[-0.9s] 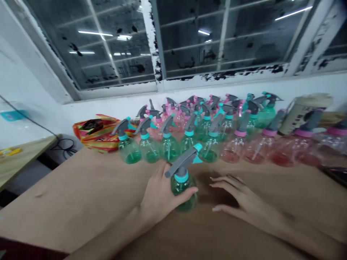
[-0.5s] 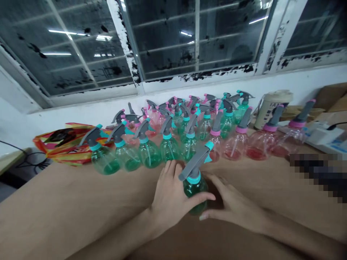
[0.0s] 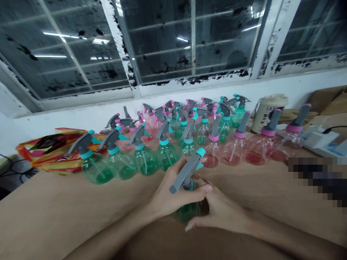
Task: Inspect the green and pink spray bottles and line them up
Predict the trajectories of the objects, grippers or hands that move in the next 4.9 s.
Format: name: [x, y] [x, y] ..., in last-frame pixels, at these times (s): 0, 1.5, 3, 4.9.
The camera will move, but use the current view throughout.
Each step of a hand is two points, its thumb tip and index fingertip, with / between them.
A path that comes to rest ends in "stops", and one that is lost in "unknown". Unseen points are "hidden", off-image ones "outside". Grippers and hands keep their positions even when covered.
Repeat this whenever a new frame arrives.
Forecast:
green spray bottle with grey trigger: [187, 195] [182, 185] stops
left hand: [209, 189]/[204, 164] [187, 174]/[194, 169] [186, 175]/[189, 173] [187, 171]/[188, 176]
right hand: [189, 233]/[181, 181] [215, 200]/[205, 182] unknown

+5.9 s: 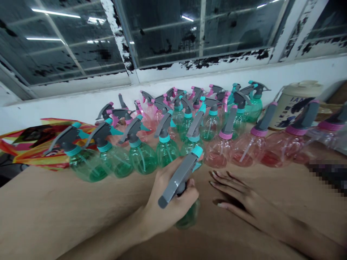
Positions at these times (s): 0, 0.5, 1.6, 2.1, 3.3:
left hand: [188, 181]/[191, 183] [189, 183]/[194, 179] [200, 187]/[194, 166] [188, 197]/[186, 187] unknown
right hand: [223, 205]/[211, 184] [222, 205]/[211, 183] [223, 206]/[212, 183] [220, 204]/[210, 184] [154, 232]/[152, 216]

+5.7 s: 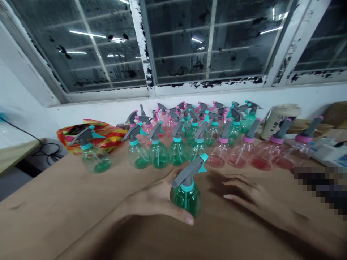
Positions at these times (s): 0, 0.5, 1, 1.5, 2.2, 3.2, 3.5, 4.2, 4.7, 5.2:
green spray bottle with grey trigger: [186, 194] [185, 193] [186, 181] stops
left hand: [195, 225]/[195, 165] [196, 183]/[202, 169] [196, 165]/[202, 160] [198, 167]/[200, 164] [199, 178]/[205, 157] [198, 169]/[201, 158] [198, 170]/[201, 158] [197, 168]/[198, 166] [194, 170]/[203, 158] [193, 171]/[201, 160]
right hand: [228, 197]/[223, 187] [214, 199]/[210, 192] [208, 199]/[203, 186] [209, 200]/[204, 186] [209, 197]/[203, 183] [209, 197]/[202, 180] stops

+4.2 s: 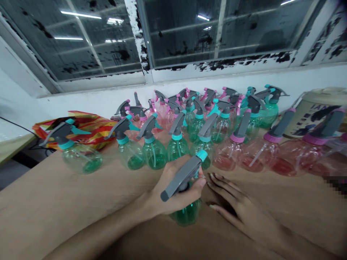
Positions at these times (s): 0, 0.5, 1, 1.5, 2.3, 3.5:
left hand: [201, 181]/[203, 177] [197, 182]/[210, 166] [195, 184]/[207, 168] [199, 178]/[202, 177] [201, 178]/[209, 164] [205, 185]/[205, 159]

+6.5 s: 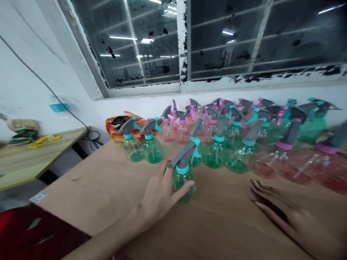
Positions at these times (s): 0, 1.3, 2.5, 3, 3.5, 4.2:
green spray bottle with grey trigger: [183, 178] [236, 178] [239, 175] [243, 173] stops
left hand: [191, 181]/[181, 165] [235, 172]/[246, 164] [239, 173]/[248, 163] [235, 171]/[247, 171] [238, 170]/[241, 168] [239, 170]/[246, 167]

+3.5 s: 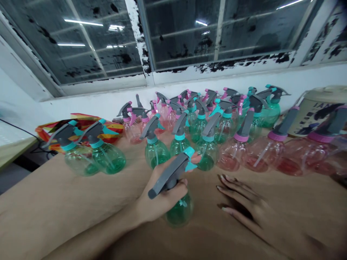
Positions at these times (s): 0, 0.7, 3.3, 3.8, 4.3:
left hand: [187, 182]/[192, 178] [187, 183]/[196, 178] [186, 180]/[198, 162] [182, 182]/[193, 177] [190, 180]/[194, 161]

